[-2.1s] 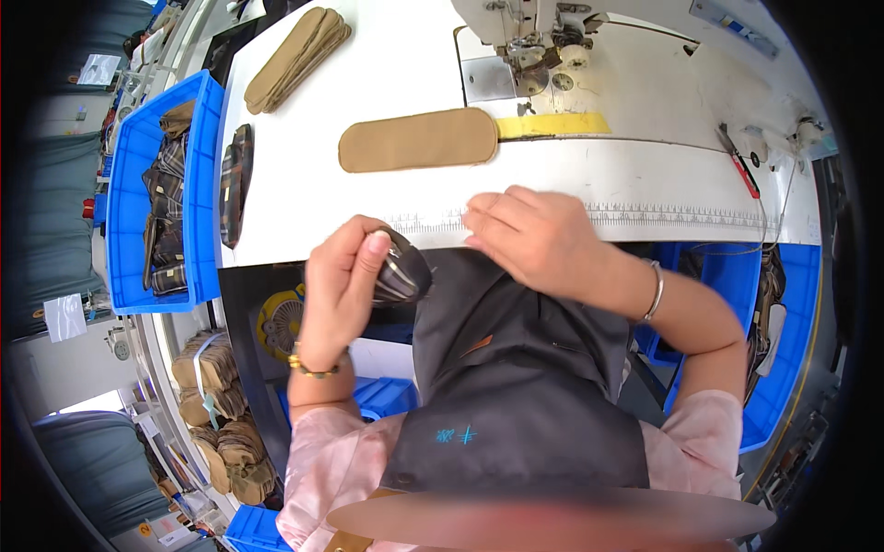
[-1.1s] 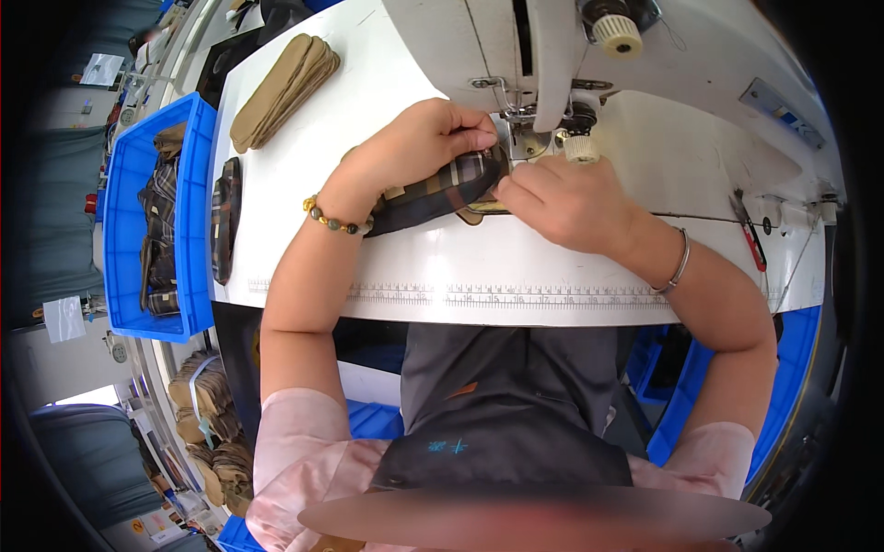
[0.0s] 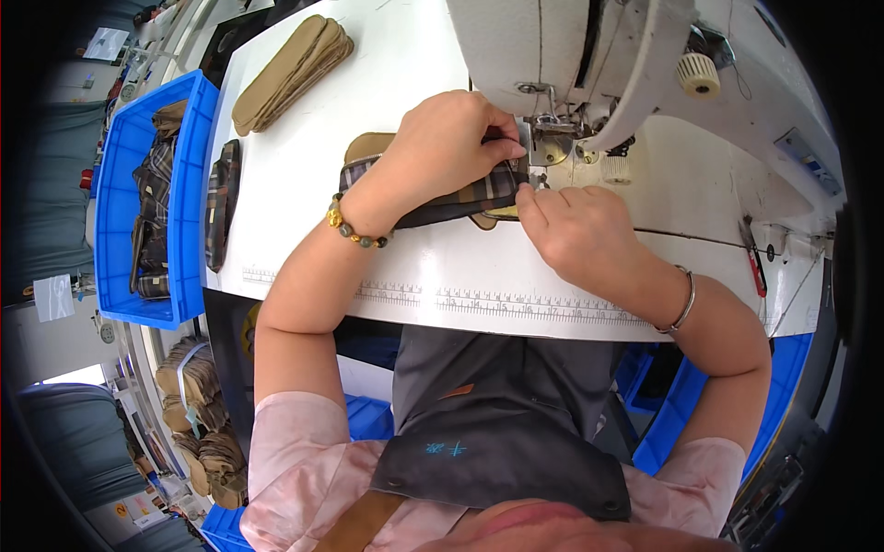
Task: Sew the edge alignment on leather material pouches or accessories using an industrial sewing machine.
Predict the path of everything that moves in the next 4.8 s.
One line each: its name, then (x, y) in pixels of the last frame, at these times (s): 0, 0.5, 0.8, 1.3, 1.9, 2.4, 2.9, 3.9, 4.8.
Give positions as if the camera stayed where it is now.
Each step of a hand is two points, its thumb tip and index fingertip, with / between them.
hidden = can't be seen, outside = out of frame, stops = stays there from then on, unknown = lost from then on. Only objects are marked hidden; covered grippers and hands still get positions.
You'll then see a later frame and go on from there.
dark plaid zip pouch: (439, 190) (440, 187) (441, 186) (448, 168) (454, 158) (447, 152) (448, 145) (451, 158) (443, 155)
tan oval fabric panel: (414, 153) (416, 152) (418, 152) (421, 143) (427, 132) (428, 130) (428, 123) (429, 138) hidden
left hand: (512, 149)/(504, 144) (517, 150)/(507, 144) (517, 149)/(505, 138) (513, 111)/(503, 99) (516, 104)/(515, 92) (506, 159)/(520, 134) (505, 147)/(518, 131) (518, 148)/(527, 130) (513, 151)/(515, 131)
right hand: (538, 214)/(530, 195) (542, 225)/(524, 192) (541, 224)/(524, 191) (551, 191)/(539, 164) (560, 185)/(541, 154) (555, 173)/(550, 168) (560, 182)/(573, 186) (554, 198)/(542, 174) (554, 181)/(540, 153)

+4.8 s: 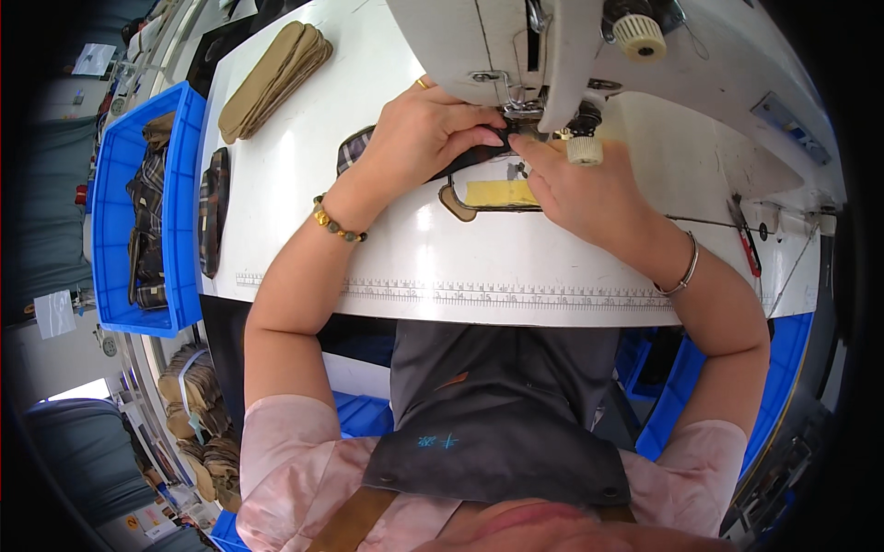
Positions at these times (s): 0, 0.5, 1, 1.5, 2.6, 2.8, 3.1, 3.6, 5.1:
dark plaid zip pouch: (423, 150) (420, 150) (423, 152) (421, 150) (428, 181) (435, 202) (433, 198) (433, 197) (459, 210)
left hand: (492, 142)/(493, 123) (488, 144)/(492, 126) (487, 136)/(488, 114) (486, 129)/(479, 105) (484, 129)/(481, 110) (481, 136)/(479, 116) (480, 134)/(479, 118) (495, 133)/(485, 109) (461, 146)/(473, 130)
right hand: (535, 169)/(519, 143) (544, 180)/(518, 141) (538, 173)/(521, 144) (534, 176)/(518, 149) (537, 174)/(507, 139) (539, 183)/(521, 152) (529, 186)/(509, 150) (532, 176)/(513, 151) (512, 265)/(522, 251)

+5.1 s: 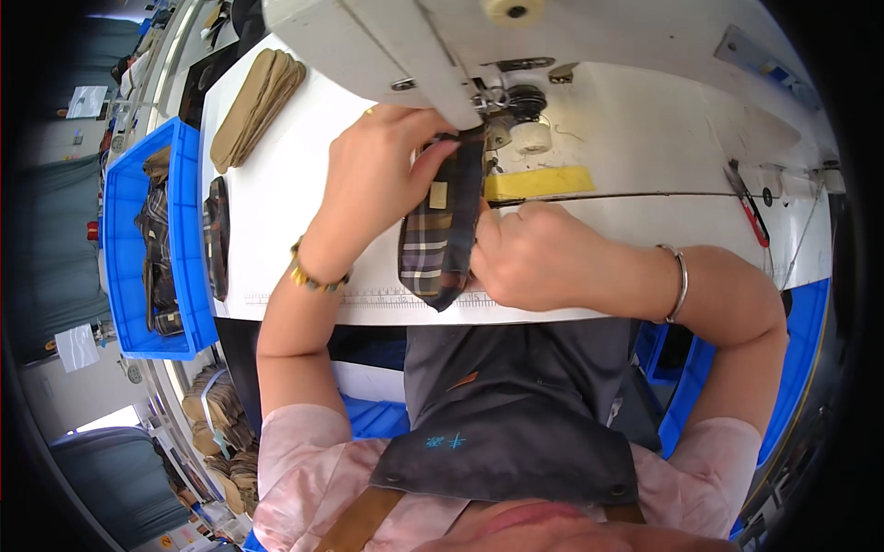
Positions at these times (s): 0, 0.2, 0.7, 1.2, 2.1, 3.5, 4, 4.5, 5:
dark plaid zip pouch: (441, 214) (447, 211) (454, 199) (457, 194) (458, 153) (448, 142) (446, 116) (461, 114) (457, 108)
tan oval fabric panel: (478, 207) (479, 203) (490, 186) (495, 190) hidden hidden hidden (459, 149) (465, 150)
left hand: (435, 149)/(445, 132) (430, 202)/(465, 175) (446, 198)/(470, 166) (440, 265)/(481, 201) (451, 197)/(480, 160) (463, 207)/(490, 179) (460, 169)/(478, 142) (448, 141)/(452, 123) (444, 135)/(448, 124)
right hand: (501, 263)/(509, 247) (497, 264)/(500, 243) (513, 252)/(509, 225) (517, 272)/(526, 253) (511, 244)/(511, 230) (512, 258)/(507, 227) (502, 207)/(493, 181) (500, 150)/(505, 138) (496, 145)/(505, 135)

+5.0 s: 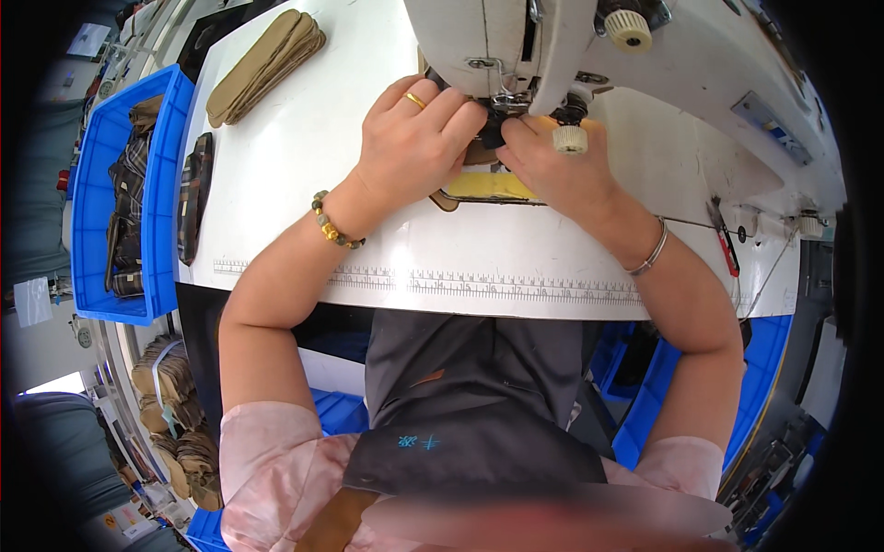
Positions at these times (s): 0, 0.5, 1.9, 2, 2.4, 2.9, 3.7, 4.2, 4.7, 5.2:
dark plaid zip pouch: (477, 105) (470, 99) (467, 111) (467, 112) (470, 117) (477, 119) (468, 125) (473, 120) (467, 120) (454, 118)
left hand: (459, 127)/(468, 117) (473, 122)/(472, 117) (478, 151)/(485, 126) (476, 149)/(487, 128) (477, 151)/(486, 134) (468, 151)/(482, 134) (464, 141)/(471, 126) (466, 150)/(477, 129) (469, 148)/(479, 132) (472, 129)/(476, 117)
right hand: (503, 147)/(515, 139) (501, 144)/(522, 143) (510, 154)/(511, 151) (507, 155)/(508, 150) (508, 158)/(511, 157) (521, 200)/(522, 194) (521, 190)/(519, 177) (520, 193)/(525, 191) (522, 178)/(521, 175) (520, 184)/(522, 181)

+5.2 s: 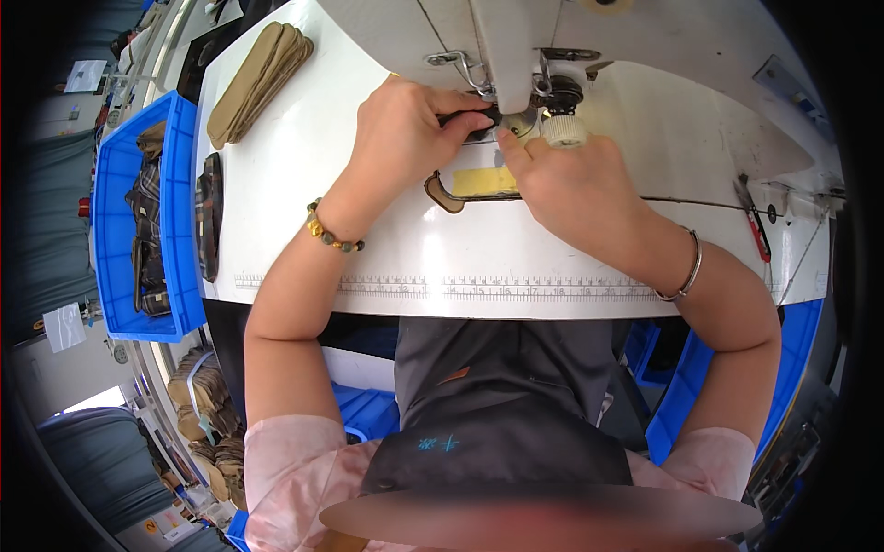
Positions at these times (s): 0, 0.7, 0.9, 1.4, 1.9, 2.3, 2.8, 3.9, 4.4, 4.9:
dark plaid zip pouch: (453, 110) (454, 113) (453, 112) (430, 99) (421, 97) (419, 103) (409, 113) (409, 117) (408, 117) (406, 125)
left hand: (474, 119)/(478, 106) (473, 117)/(470, 98) (475, 113)/(474, 96) (479, 118)/(476, 108) (477, 115)/(472, 107) (473, 145)/(470, 106) (451, 149)/(473, 127) (451, 143)/(480, 126) (460, 133)/(484, 118) (464, 131)/(483, 117)
right hand: (532, 173)/(533, 171) (529, 170)/(529, 167) (529, 171)/(529, 167) (529, 164)/(514, 146) (529, 158)/(528, 155) (526, 164)/(521, 150) (511, 180)/(491, 153) (512, 181)/(491, 157) (518, 172)/(490, 148) (520, 166)/(502, 152)

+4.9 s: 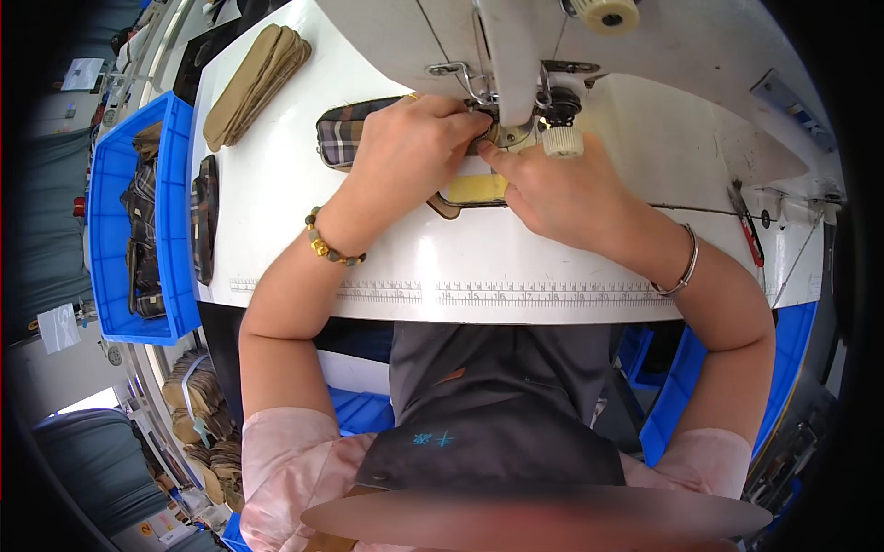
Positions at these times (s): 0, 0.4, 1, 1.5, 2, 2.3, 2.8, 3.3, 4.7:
dark plaid zip pouch: (402, 131) (404, 136) (412, 146) (423, 159) (412, 161) (410, 153) (409, 150) (410, 151) (431, 158)
tan oval fabric panel: hidden (437, 137) (444, 147) (445, 159) hidden hidden hidden hidden hidden
left hand: (459, 137)/(479, 123) (449, 111)/(452, 98) (454, 107)/(456, 93) (444, 123)/(458, 113) (465, 155)/(480, 142) (460, 148)/(473, 137) (445, 147)/(486, 128) (454, 147)/(486, 130) (458, 145)/(482, 129)
right hand: (515, 172)/(497, 159) (509, 172)/(492, 152) (507, 183)/(503, 159) (496, 158)/(491, 148) (503, 181)/(504, 175) (526, 181)/(508, 156) (517, 182)/(501, 145) (506, 200)/(491, 175) (513, 184)/(511, 180)

